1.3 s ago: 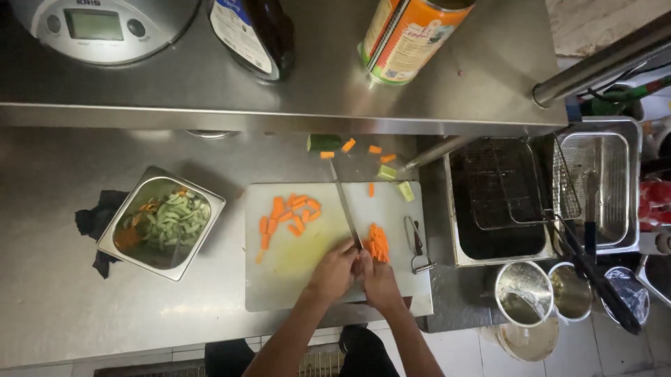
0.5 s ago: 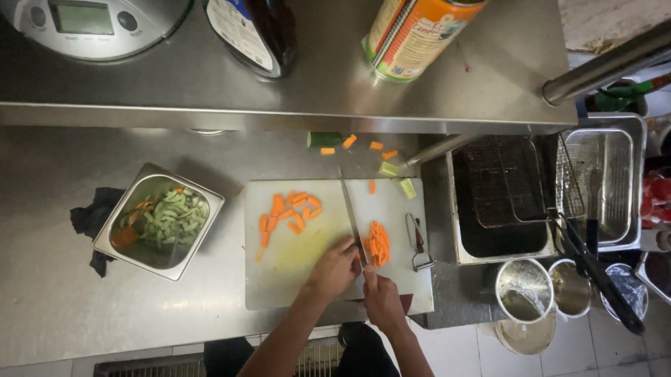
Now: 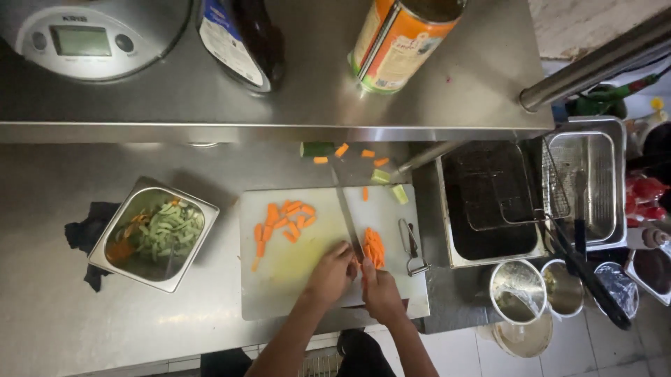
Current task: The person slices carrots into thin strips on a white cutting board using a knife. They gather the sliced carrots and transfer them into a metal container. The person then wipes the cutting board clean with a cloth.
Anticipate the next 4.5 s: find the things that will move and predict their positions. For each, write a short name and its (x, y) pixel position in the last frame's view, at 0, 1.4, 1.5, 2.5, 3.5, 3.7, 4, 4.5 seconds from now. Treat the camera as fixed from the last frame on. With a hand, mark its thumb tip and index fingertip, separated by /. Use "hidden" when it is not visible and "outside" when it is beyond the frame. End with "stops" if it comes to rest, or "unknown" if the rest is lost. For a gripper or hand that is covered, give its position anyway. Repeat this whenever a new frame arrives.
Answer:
red-handled chef's knife: (351, 226) (365, 244) (366, 243) (355, 243) (347, 235) (343, 224) (346, 232) (343, 225)
left hand: (349, 268)/(350, 272) (337, 256)/(338, 246) (343, 262)/(346, 248) (349, 265)/(353, 257) (352, 265)/(349, 263) (348, 268)/(348, 266) (349, 266)/(347, 263) (350, 266)/(350, 260)
right hand: (369, 259)/(365, 291) (377, 282)/(372, 305) (376, 289)/(375, 296) (369, 276)/(367, 307) (363, 272)/(367, 302) (360, 259)/(357, 285) (363, 266)/(361, 298) (358, 260)/(357, 287)

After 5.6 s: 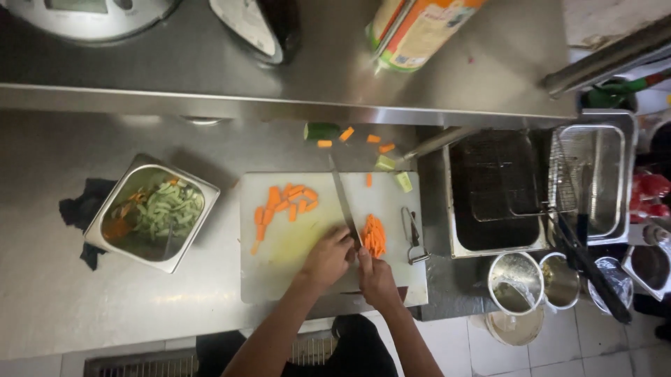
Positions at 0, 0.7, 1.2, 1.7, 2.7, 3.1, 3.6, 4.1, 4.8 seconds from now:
red-handled chef's knife: (348, 216) (352, 241) (365, 236) (359, 234) (343, 222) (341, 226) (343, 229) (343, 218) (338, 215)
left hand: (349, 251)/(348, 248) (291, 231)/(286, 208) (297, 225)/(311, 206) (343, 260)/(345, 245) (344, 262)/(349, 242) (343, 259)/(338, 266) (343, 257)/(344, 253) stops
right hand: (363, 251)/(367, 279) (364, 264)/(357, 301) (371, 270)/(362, 298) (370, 267)/(366, 300) (354, 257)/(355, 282) (356, 261)/(363, 288) (358, 264)/(363, 295) (359, 255)/(361, 287) (352, 251)/(353, 278)

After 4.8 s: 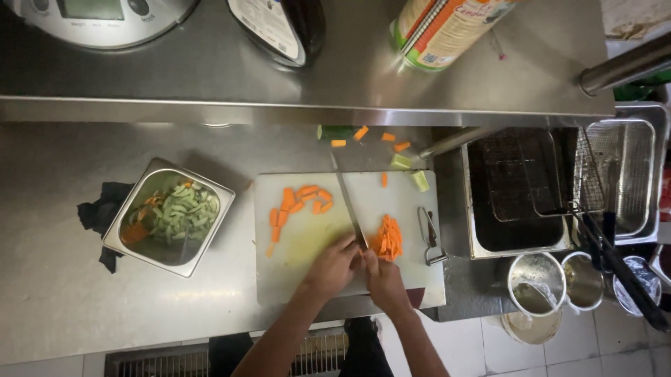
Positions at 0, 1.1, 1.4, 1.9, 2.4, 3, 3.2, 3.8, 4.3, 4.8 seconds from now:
red-handled chef's knife: (353, 216) (355, 222) (366, 232) (365, 241) (365, 241) (391, 236) (376, 234) (365, 226) (364, 222) (358, 225)
left hand: (356, 261)/(357, 256) (359, 263)/(358, 253) (362, 255)/(361, 251) (285, 236)/(275, 212) (287, 224)/(282, 207) (365, 251)/(366, 254) (366, 257)/(365, 246) stops
right hand: (368, 252)/(369, 280) (369, 265)/(367, 280) (378, 261)/(379, 296) (374, 285)/(369, 295) (379, 274)/(378, 307) (403, 269)/(394, 304) (387, 278)/(382, 294) (375, 262)/(376, 286) (374, 266)/(371, 282) (371, 262)/(374, 293)

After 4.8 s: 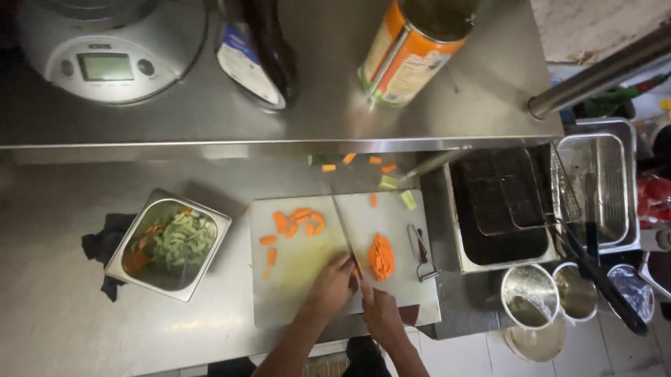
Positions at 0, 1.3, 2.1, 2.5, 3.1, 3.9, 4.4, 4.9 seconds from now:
red-handled chef's knife: (349, 244) (352, 251) (368, 245) (377, 244) (380, 253) (384, 253) (367, 262) (384, 310)
carrot piece: hidden hidden hidden hidden hidden hidden (280, 217) (294, 288)
left hand: (355, 279)/(358, 268) (356, 275)/(358, 270) (357, 286)/(363, 266) (354, 289)/(369, 268) (341, 286)/(343, 275) (295, 262)/(295, 245) (289, 225)/(282, 211) (299, 299)/(296, 281)
right hand: (363, 280)/(367, 310) (364, 285)/(366, 315) (378, 280)/(368, 309) (374, 298)/(378, 282) (391, 279)/(376, 315) (396, 270)/(381, 298) (379, 303)/(369, 305) (416, 338)/(404, 352)

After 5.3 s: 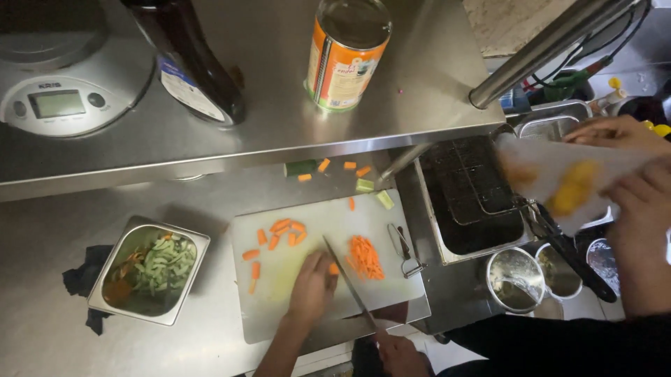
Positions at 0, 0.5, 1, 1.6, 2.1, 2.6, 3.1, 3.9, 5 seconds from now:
red-handled chef's knife: (356, 295) (352, 274) (355, 270) (362, 271) (347, 263) (348, 262) (342, 252) (333, 246) (337, 243)
carrot piece: (333, 269) (342, 267) (339, 252) (338, 263) (345, 267) (345, 268) (343, 270) (342, 273) hidden
left hand: (332, 277)/(332, 263) (339, 275)/(340, 254) (329, 260)/(331, 268) (335, 273)/(336, 254) (342, 276)/(344, 255) (341, 276)/(341, 259) (341, 275)/(344, 255) (340, 276)/(342, 260) (341, 275)/(342, 266)
right hand: (382, 343)/(379, 348) (369, 308)/(373, 337) (372, 307)/(371, 338) (376, 306)/(370, 341) (362, 301)/(364, 333) (361, 298)/(367, 330) (354, 284)/(356, 308) (348, 276)/(352, 306) (350, 282)/(345, 281)

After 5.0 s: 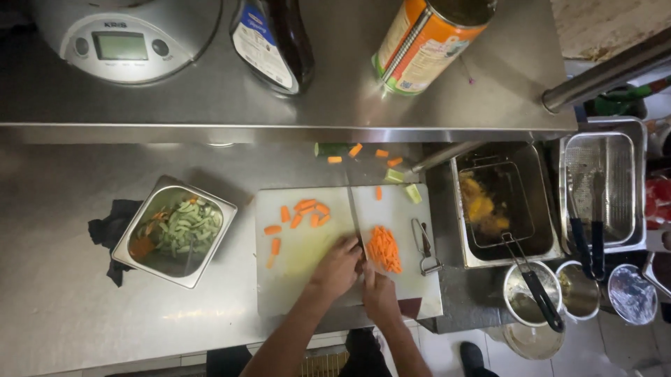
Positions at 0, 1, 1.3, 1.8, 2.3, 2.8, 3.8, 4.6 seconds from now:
red-handled chef's knife: (360, 232) (358, 235) (358, 230) (370, 238) (360, 245) (361, 238) (353, 241) (357, 246)
left hand: (360, 265)/(362, 256) (355, 263)/(358, 254) (359, 261)/(358, 256) (353, 268)/(356, 258) (380, 302)/(384, 273) (387, 282)/(385, 259) (393, 290)/(393, 262) (382, 256)/(364, 226)
right hand: (368, 273)/(363, 271) (370, 270)/(370, 300) (368, 266)/(364, 283) (379, 271)/(383, 299) (377, 295)/(385, 305) (376, 295)/(388, 304) (375, 298)/(386, 303) (372, 299)/(388, 308)

